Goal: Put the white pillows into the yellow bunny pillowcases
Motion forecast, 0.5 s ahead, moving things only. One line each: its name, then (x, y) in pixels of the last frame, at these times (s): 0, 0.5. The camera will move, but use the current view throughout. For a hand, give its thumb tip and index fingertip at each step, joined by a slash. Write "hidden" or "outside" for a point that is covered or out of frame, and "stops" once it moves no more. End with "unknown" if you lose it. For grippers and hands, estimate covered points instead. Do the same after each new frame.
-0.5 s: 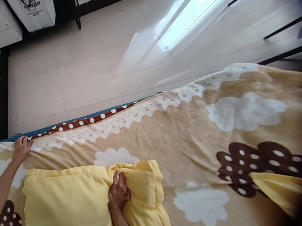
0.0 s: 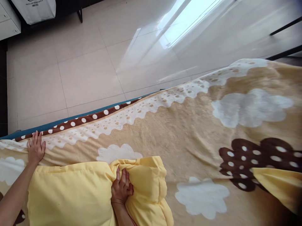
left hand: (43, 141)/(40, 132) outside

